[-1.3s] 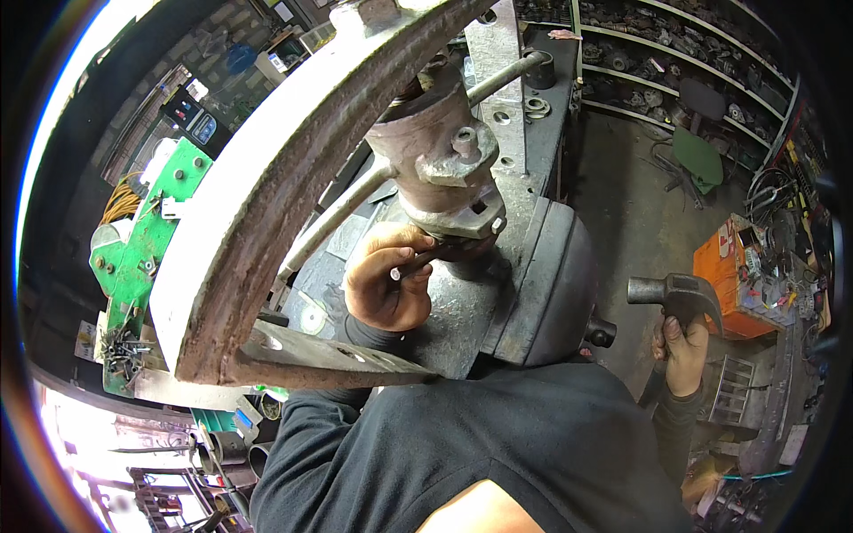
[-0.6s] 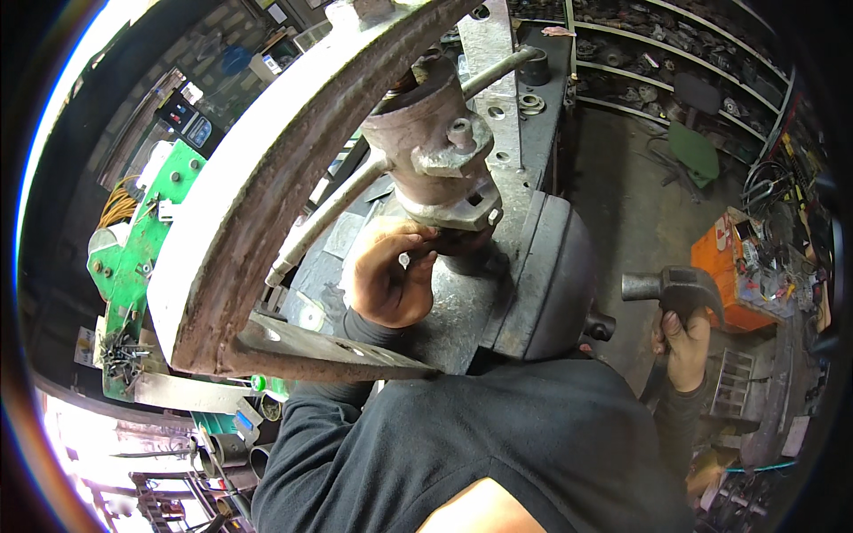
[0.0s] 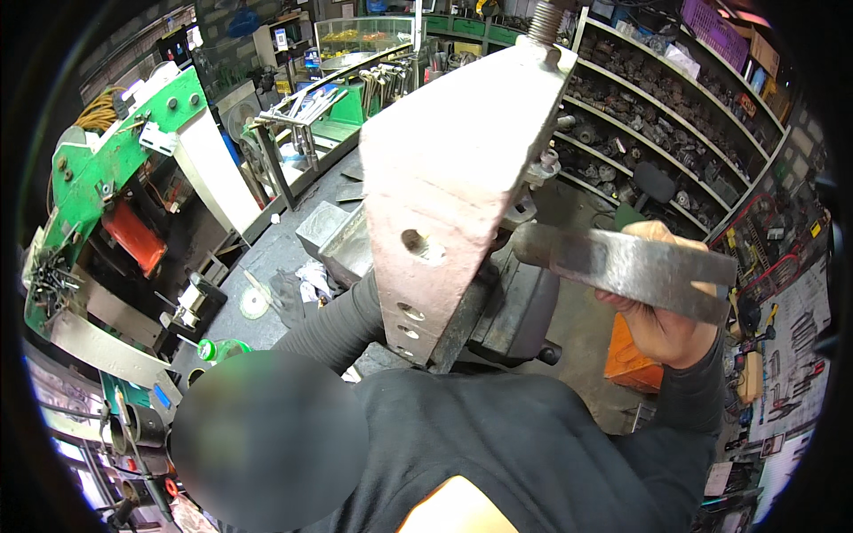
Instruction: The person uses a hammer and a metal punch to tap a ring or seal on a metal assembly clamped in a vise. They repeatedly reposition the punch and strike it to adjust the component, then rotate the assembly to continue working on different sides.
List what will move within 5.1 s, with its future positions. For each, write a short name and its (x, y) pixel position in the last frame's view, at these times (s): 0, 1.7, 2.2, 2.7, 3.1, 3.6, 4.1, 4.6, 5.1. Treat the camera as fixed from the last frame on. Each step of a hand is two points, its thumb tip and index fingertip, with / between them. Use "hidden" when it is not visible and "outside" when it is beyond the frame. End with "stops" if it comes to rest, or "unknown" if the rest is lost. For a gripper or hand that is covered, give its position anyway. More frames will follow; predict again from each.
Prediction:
claw hammer with blue grip: (633, 270) (668, 282) (647, 337) (629, 313) stops
metal punch: hidden (457, 236) (443, 232) (447, 235) (444, 235) (432, 223) hidden hidden hidden
left hand: (469, 245)/(480, 225) (458, 246)/(466, 233) (447, 241)/(431, 215) (459, 241)/(444, 220) (460, 242)/(445, 224) (422, 230)/(401, 208) (419, 210)/(398, 189) (419, 195)/(396, 178) (430, 206)/(408, 189)
right hand: (594, 299)/(614, 253) (626, 311)/(633, 279) (661, 336)/(639, 336) (636, 320)/(619, 309) (634, 317)/(616, 314) (632, 315)/(615, 318) (633, 315)/(618, 313) (629, 313)/(610, 316) (629, 314)/(610, 319)

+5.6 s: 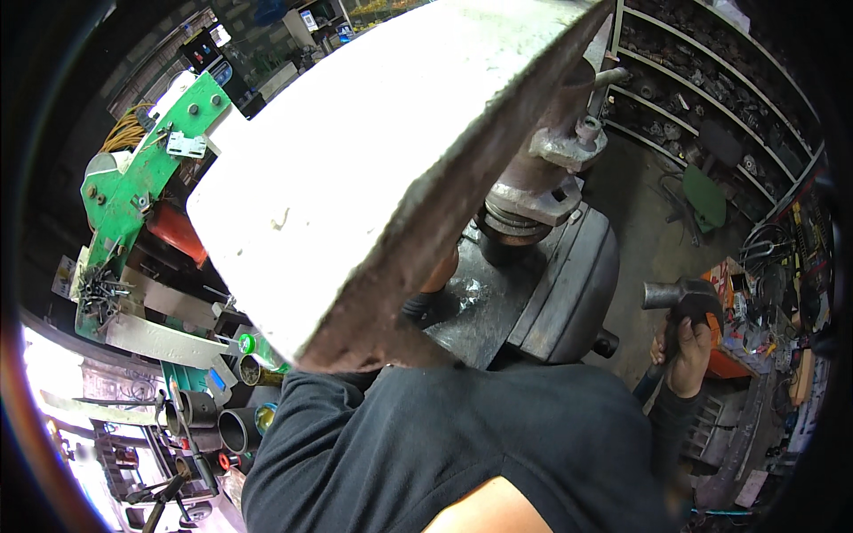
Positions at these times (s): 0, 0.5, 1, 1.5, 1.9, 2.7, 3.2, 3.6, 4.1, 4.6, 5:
claw hammer with blue grip: (685, 306) (686, 305) (726, 279) (719, 323) (716, 328) hidden outside outside outside (362, 1) (408, 23)
silver metal cylinder with rod handles: (549, 147) (549, 147) (549, 147) (549, 147) (549, 147) (549, 147) (549, 147) (536, 136) (491, 138) (470, 146) (470, 146)
left hand: (449, 195)/(421, 179) (451, 193)/(424, 178) (459, 197)/(447, 179) (458, 194)/(444, 177) (451, 193)/(439, 181) (504, 185)/(487, 173) (508, 185)/(491, 170) (512, 188)/(493, 173) (505, 185)/(489, 171) (504, 185)/(486, 168) (502, 180)/(486, 164)
right hand: (691, 314)/(669, 316) (691, 312)/(669, 312) (734, 298)/(723, 272) (729, 323)/(719, 306) (709, 348)/(703, 320) unknown

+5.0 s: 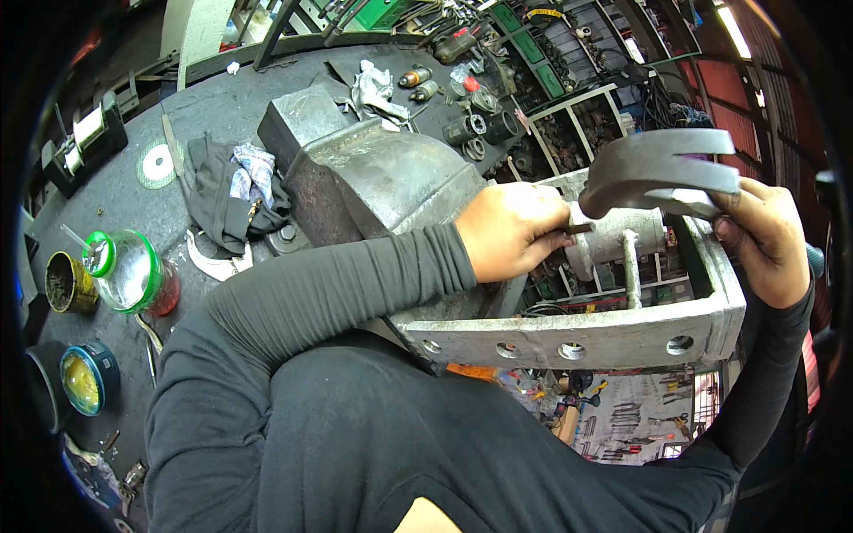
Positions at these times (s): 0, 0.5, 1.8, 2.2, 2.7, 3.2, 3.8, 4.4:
claw hammer with blue grip: (670, 176) (666, 176) (686, 166) (691, 166) (681, 169) (672, 173) (673, 157) (659, 149)
metal punch: (576, 229) (557, 224) (557, 223) (554, 206) (556, 218) stops
left hand: (559, 239)/(562, 224) (551, 240)/(551, 224) (546, 235)/(549, 222) (546, 230)/(556, 206) (547, 234)/(560, 213) (549, 237)/(558, 217) stops
right hand: (726, 231)/(705, 176) (725, 241)/(705, 179) (732, 233)/(715, 172) (730, 237)/(719, 178) (724, 235)/(709, 182) (721, 237)/(703, 180) (725, 231)/(706, 170) (738, 201)/(705, 152)

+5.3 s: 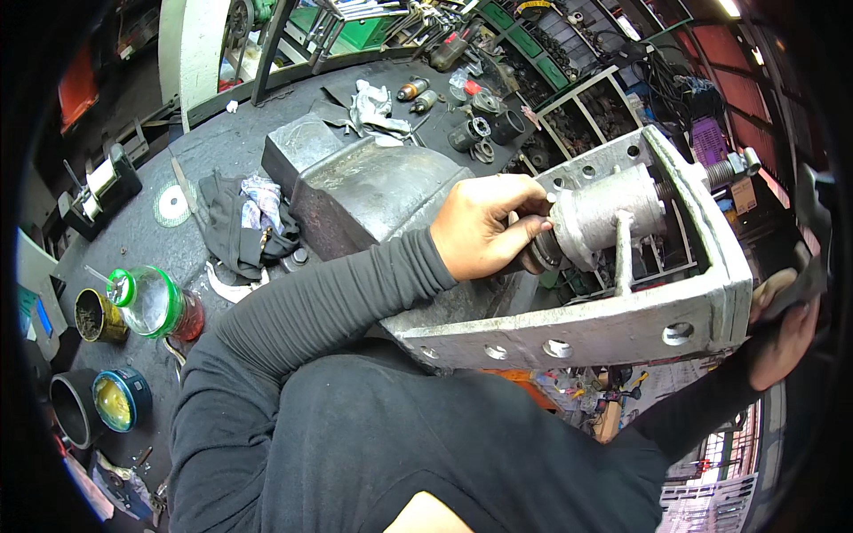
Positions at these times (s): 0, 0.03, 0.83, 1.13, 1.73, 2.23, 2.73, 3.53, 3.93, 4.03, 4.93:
claw hammer with blue grip: (810, 253) (810, 278) (613, 342) (606, 310) (581, 234) (542, 176) (507, 148) (396, 121) (388, 121) (381, 125) (370, 124)
metal punch: (546, 204) (547, 203) (504, 196) (516, 273) (523, 451) (532, 337) (528, 364) (500, 354) (511, 244) (509, 240) (525, 240)
left hand: (541, 225)/(540, 205) (539, 225)/(538, 205) (502, 194)/(497, 175) (417, 155)/(408, 138) (530, 456)/(521, 464) (542, 343)/(531, 344) (538, 366)/(528, 374) (516, 362)/(486, 358) (535, 248)/(501, 246) (530, 243)/(493, 243) (543, 239)/(512, 249)
right hand: (802, 306)/(804, 251) (792, 321)/(792, 269) (612, 348)/(600, 338) (609, 315)/(595, 309) (584, 240)/(573, 235) (544, 189)/(531, 181) (513, 161)/(499, 157) (423, 135)/(393, 141) (408, 143)/(381, 147) (404, 146)/(377, 149) (393, 144)/(369, 147)

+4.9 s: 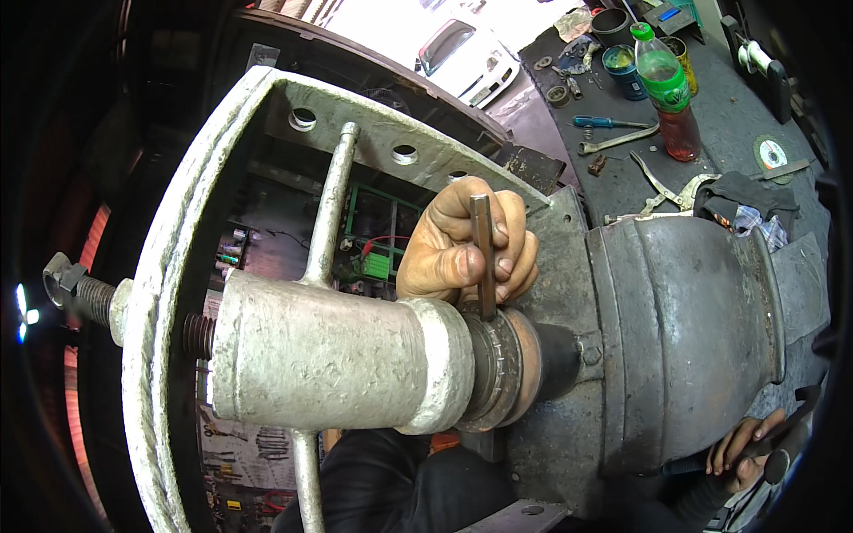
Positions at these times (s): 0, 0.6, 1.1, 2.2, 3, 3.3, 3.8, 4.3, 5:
claw hammer with blue grip: (784, 437) (785, 442) hidden outside (438, 54) outside outside outside outside
left hand: (457, 255)/(494, 229) (447, 254)/(484, 230) (453, 265)/(492, 260) (438, 247)/(478, 266) (444, 252)/(475, 272) (450, 255)/(479, 274) (443, 254)/(481, 269) (447, 250)/(478, 267) (449, 258)/(477, 271)
right hand: (745, 462)/(761, 430) (740, 469)/(761, 432) (780, 429)/(810, 384) (616, 23)/outside (611, 16)/outside (606, 11)/outside (601, 3)/outside (601, 1)/outside outside

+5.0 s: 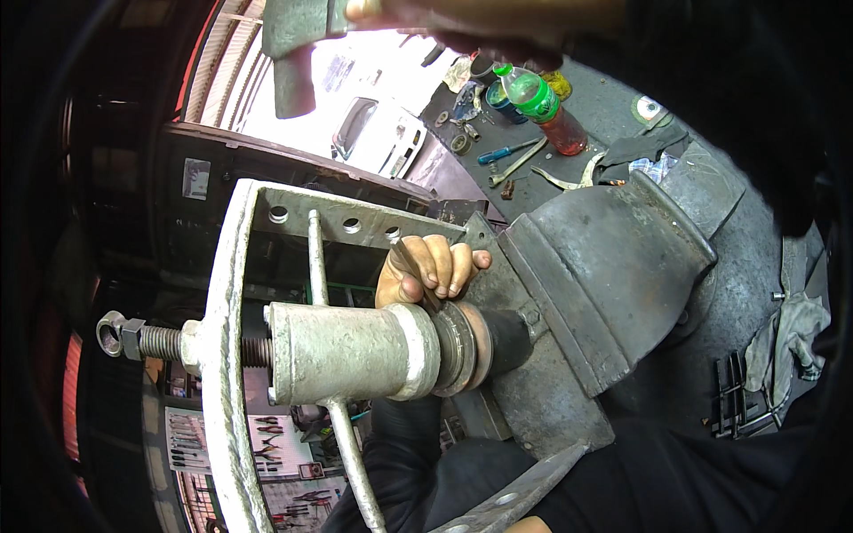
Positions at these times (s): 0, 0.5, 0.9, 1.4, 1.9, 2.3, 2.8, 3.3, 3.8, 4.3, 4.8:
claw hammer with blue grip: (304, 29) (366, 136) (353, 103) (299, 31) (358, 148) (377, 126) (670, 134) (696, 210) (717, 236) stops
metal punch: (414, 273) (412, 276) (417, 272) (417, 274) (417, 274) (416, 274) (407, 246) (421, 249) (414, 259) (420, 275) (418, 284)
left hand: (399, 282)/(421, 288) (394, 287)/(421, 292) (397, 281)/(422, 287) (396, 279)/(421, 289) (400, 284)/(424, 290) (398, 284)/(423, 291) (382, 239)/(415, 249) (390, 246)/(429, 250) (379, 266)/(427, 267) (382, 313)/(432, 305) (400, 318)/(439, 301)
right hand: (434, 72)/(406, 53) (431, 82)/(402, 65) (428, 77)/(401, 64) (428, 76)/(399, 68) (425, 82)/(396, 78) (473, 76)/(425, 71) (706, 156)/(673, 133) (712, 243)/(701, 202) (719, 254)/(707, 213) (709, 253)/(695, 211) (721, 262)/(705, 217)

